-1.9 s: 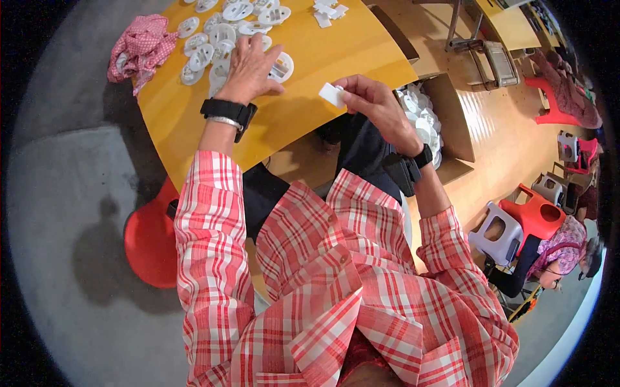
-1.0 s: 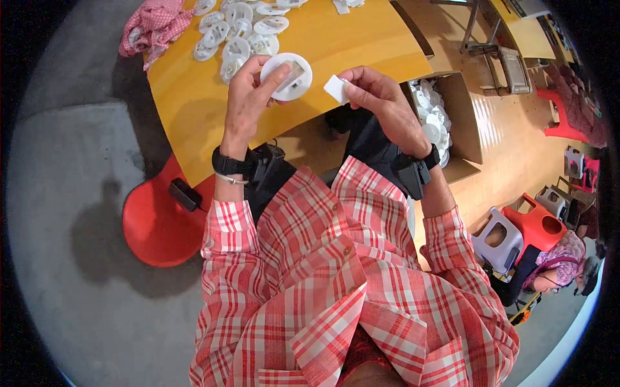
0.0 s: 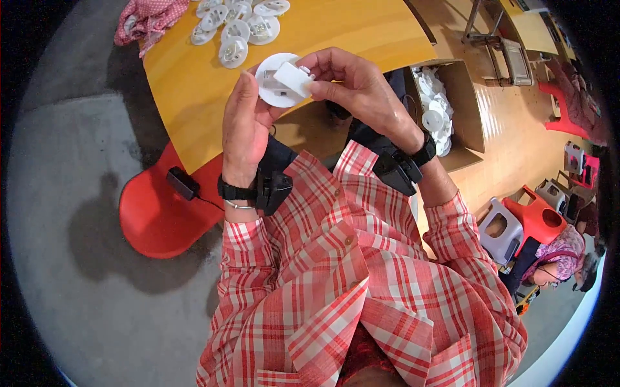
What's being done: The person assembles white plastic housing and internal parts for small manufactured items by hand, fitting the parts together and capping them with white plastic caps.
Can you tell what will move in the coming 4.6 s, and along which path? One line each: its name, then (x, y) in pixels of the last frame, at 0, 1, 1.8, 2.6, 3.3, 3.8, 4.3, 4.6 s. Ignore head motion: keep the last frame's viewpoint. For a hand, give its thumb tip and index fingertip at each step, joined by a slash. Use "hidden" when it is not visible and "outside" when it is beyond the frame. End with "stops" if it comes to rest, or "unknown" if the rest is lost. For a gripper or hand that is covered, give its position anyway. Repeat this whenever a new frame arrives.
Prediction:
round white plastic housing: (283, 80) (285, 94) (277, 97) stops
small rectangular white cap: (294, 79) (285, 91) (278, 99) stops
left hand: (241, 73)/(272, 61) (234, 98)/(277, 74) (226, 116)/(254, 71) (231, 118)/(257, 69) (226, 117)/(256, 74) (226, 118)/(253, 72) (231, 104)/(259, 73) (260, 99)/(256, 81)
right hand: (310, 85)/(302, 69) (302, 90)/(304, 77) (299, 96)/(298, 83) (298, 96)/(303, 86) (301, 95)/(298, 85) (303, 94)/(298, 83) (311, 114)/(295, 91) (306, 113)/(298, 83)

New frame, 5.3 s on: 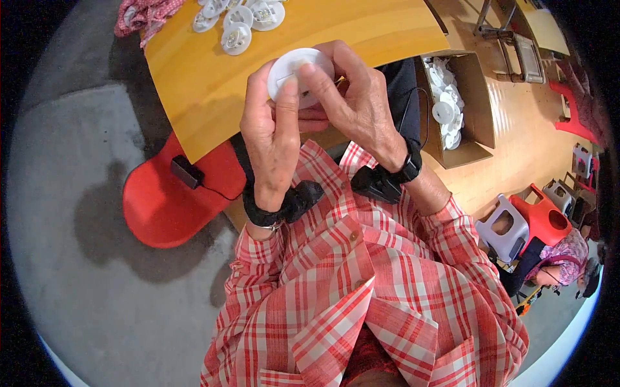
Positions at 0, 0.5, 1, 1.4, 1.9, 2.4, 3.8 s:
round white plastic housing: (301, 77) (298, 83) (311, 79) (426, 58) hidden hidden hidden
small rectangular white cap: (300, 75) (298, 82) (311, 77) (426, 57) hidden hidden hidden
round white plastic housing: (235, 39) (235, 39) (235, 39) (235, 39) (231, 40) (252, 68) (265, 80)
left hand: (291, 82)/(288, 64) (289, 82)/(291, 70) (305, 79)/(305, 70) (287, 55)/(280, 50) (252, 46)/(220, 24) (233, 69)/(248, 54) (231, 82)/(266, 63)
right hand: (305, 72)/(313, 62) (310, 71)/(312, 67) (323, 78)/(328, 73) (434, 69)/(426, 70) (461, 121)/(454, 124) (410, 18)/(411, 9) (352, 79)/(334, 49)

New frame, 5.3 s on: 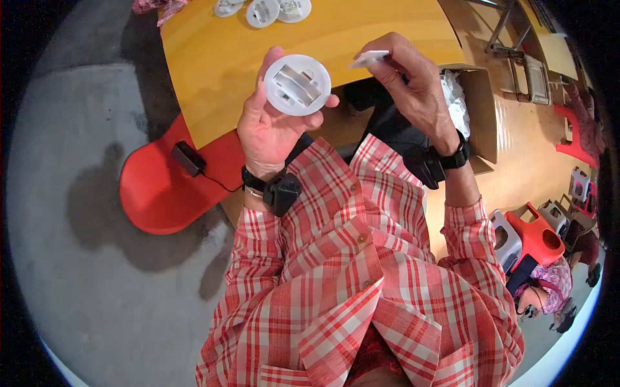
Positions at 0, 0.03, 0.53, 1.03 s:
round white plastic housing: (296, 85) (297, 85) (316, 80) (315, 79)
small rectangular white cap: (369, 59) (371, 56) (323, 71) (316, 77)
left hand: (245, 85)/(275, 50) (246, 85)/(276, 50) (271, 78)/(299, 52) (272, 80)/(297, 53)
right hand: (370, 63)/(367, 54) (371, 63)/(368, 54) (342, 72)/(342, 60) (333, 77)/(338, 64)

